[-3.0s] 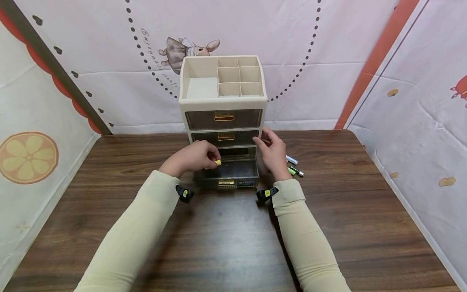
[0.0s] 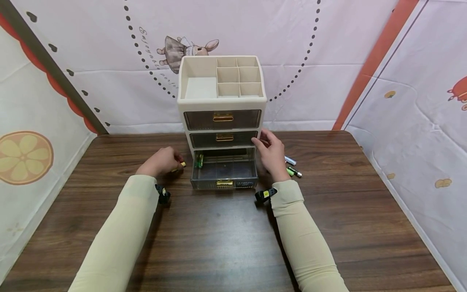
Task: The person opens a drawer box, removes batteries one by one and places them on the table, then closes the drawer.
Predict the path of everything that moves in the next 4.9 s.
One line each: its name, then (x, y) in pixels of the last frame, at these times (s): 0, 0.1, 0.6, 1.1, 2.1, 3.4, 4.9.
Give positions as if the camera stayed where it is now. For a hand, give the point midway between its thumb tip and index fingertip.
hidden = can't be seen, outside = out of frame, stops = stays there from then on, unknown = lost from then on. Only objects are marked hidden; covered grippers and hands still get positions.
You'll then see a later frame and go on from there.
left hand: (179, 165) (179, 165) (179, 164) (180, 168) (177, 163) (185, 157) (226, 170)

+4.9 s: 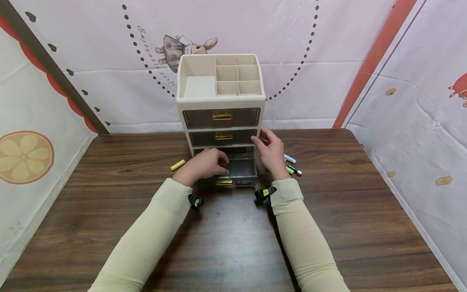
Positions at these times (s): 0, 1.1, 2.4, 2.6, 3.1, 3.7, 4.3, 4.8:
black and blue battery: hidden hidden (237, 169) (233, 166) (225, 163) (209, 159) (190, 161) (183, 166)
left hand: (225, 169) (239, 175) (232, 170) (228, 167) (220, 165) (203, 161) (185, 163) (179, 166)

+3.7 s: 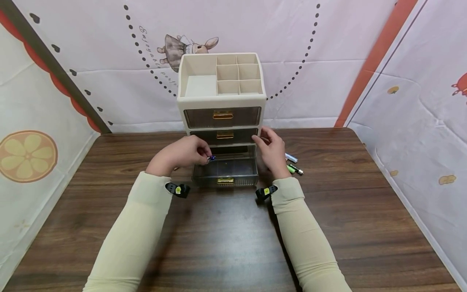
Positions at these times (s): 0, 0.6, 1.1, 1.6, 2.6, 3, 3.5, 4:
black and blue battery: (210, 158) (191, 160) (185, 165) (186, 169) stops
left hand: (204, 160) (186, 162) (180, 165) (180, 169) (182, 169) (182, 170) (183, 165) (193, 158)

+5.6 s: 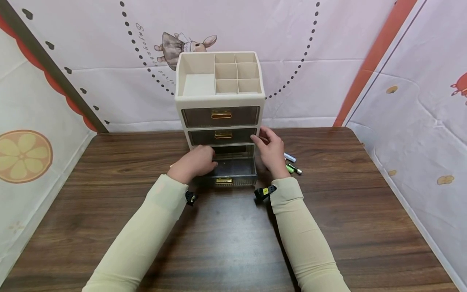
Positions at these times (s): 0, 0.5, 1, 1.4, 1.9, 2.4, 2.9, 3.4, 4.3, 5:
green battery: hidden hidden hidden hidden (216, 163) (216, 165) (217, 165) (216, 162) (206, 155) (190, 155)
left hand: (212, 161) (210, 164) (208, 161) (209, 160) (214, 162) (212, 163) (211, 165) (212, 162) (203, 156) (185, 156)

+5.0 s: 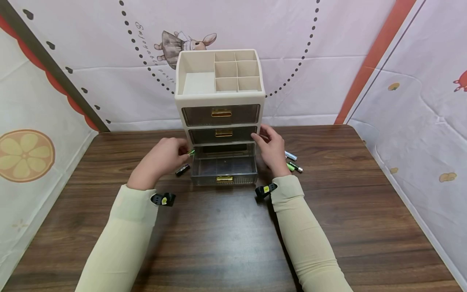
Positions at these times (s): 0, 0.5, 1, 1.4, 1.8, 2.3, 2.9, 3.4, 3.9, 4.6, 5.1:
green battery: (190, 153) (179, 157) (170, 164) (169, 169) (170, 170) (171, 171) (172, 171) (172, 172) (162, 176) stops
left hand: (186, 155) (173, 159) (166, 166) (163, 169) (164, 172) (166, 173) (168, 173) (168, 173) (171, 170) (181, 162) (185, 170)

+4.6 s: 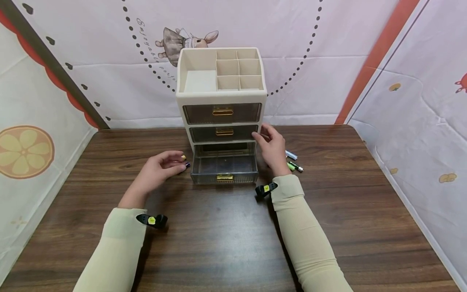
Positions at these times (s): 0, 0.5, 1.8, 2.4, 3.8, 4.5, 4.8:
clear drawer with gold handle: (225, 167) (225, 167) (224, 162) (225, 157) (224, 152) stops
left hand: (181, 161) (186, 168) (192, 172) (193, 163) (192, 153) (192, 149) (190, 144)

